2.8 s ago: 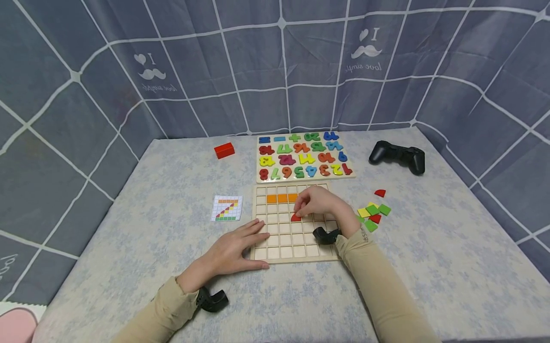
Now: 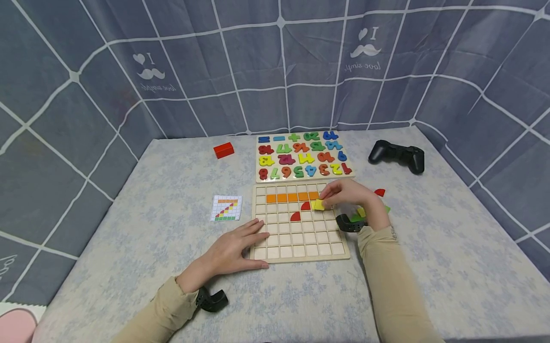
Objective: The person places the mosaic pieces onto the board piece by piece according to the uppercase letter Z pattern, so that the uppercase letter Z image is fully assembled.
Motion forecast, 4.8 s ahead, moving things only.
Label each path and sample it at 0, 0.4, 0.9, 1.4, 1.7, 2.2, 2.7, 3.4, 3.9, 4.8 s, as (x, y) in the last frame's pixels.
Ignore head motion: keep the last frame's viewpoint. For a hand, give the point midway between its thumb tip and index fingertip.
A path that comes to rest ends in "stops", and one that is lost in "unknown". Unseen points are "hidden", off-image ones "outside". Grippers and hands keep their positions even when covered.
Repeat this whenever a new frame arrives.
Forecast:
yellow square tile: (319, 205) (308, 212) stops
yellow square tile: hidden hidden hidden (363, 212) (363, 212) (363, 212) (363, 212) (324, 213) (297, 227) (296, 227)
right hand: (319, 202) (306, 209) (307, 209) (337, 195) (351, 199) (363, 205) (361, 212) (322, 212) (293, 225) (352, 182)

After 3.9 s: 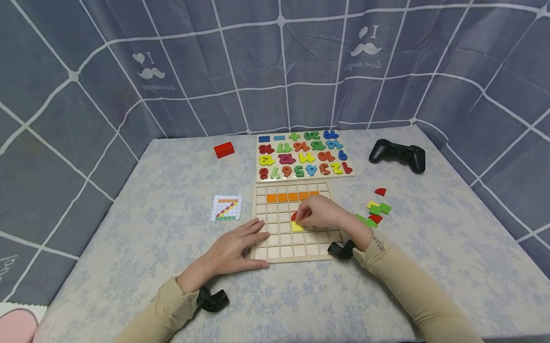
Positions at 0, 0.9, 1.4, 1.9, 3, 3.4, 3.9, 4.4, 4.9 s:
red quarter-circle tile: (381, 192) (381, 192) (381, 192) (380, 192) (353, 190) (302, 214) (286, 229) stops
right hand: (294, 225) (353, 182) (372, 180) (376, 183) (353, 191) (301, 211) (282, 225) (307, 209) (346, 193)

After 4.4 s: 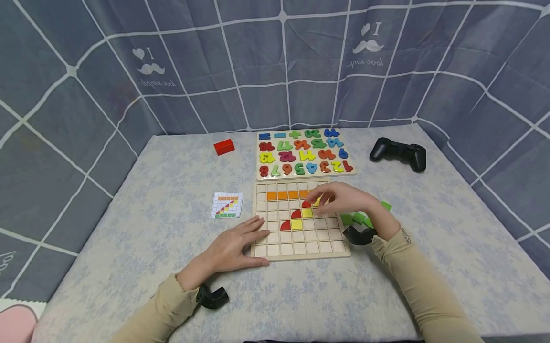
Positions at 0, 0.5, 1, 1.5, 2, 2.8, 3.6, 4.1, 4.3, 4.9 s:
yellow square tile: (372, 202) (372, 202) (372, 202) (372, 202) (371, 202) (370, 201) (306, 218) (286, 237) stops
right hand: (308, 208) (347, 192) (364, 190) (370, 194) (368, 198) (366, 201) (305, 217) (279, 234) (281, 235) (319, 217)

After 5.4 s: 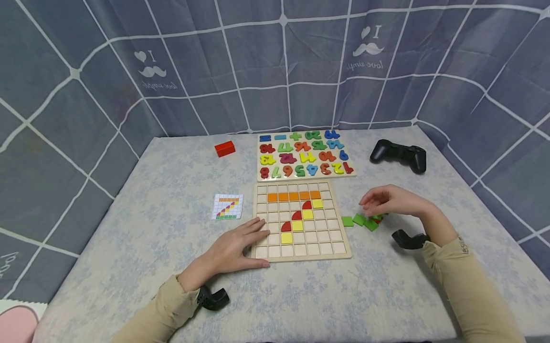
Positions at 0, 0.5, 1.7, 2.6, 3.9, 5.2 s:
green square tile: (375, 213) (375, 213) (373, 210) (369, 213) (363, 210) (285, 245)
right hand: (361, 210) (379, 219) (370, 213) (368, 215) (360, 214) (284, 243)

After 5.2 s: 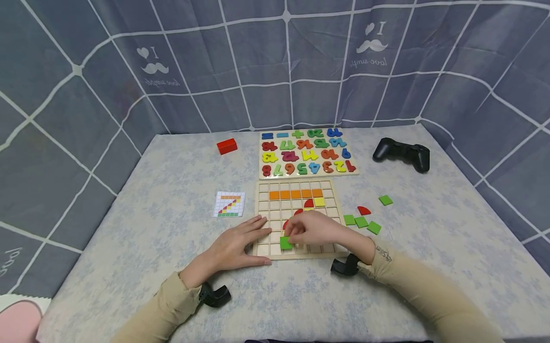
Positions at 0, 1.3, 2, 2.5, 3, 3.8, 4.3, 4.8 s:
green square tile: (286, 243) (276, 249) stops
red quarter-circle tile: (363, 211) (363, 211) (363, 211) (362, 210) (362, 209) (355, 204) (282, 232) (276, 238)
right hand: (286, 241) (318, 226) (355, 206) (359, 209) (360, 210) (352, 208) (281, 230) (274, 234)

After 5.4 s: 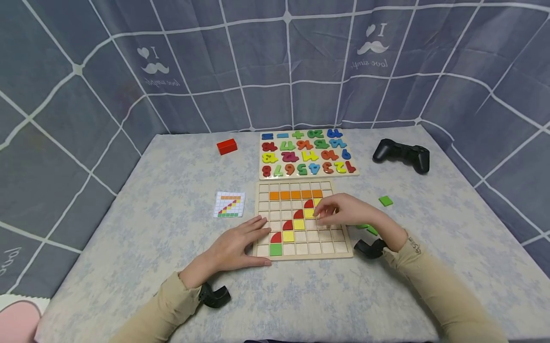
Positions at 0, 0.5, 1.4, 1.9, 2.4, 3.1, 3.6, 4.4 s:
green square tile: (350, 221) (350, 221) (348, 220) (351, 220) (331, 230) (289, 249) stops
right hand: (313, 221) (340, 216) (346, 219) (349, 221) (329, 231) (287, 248) (300, 243) (348, 217)

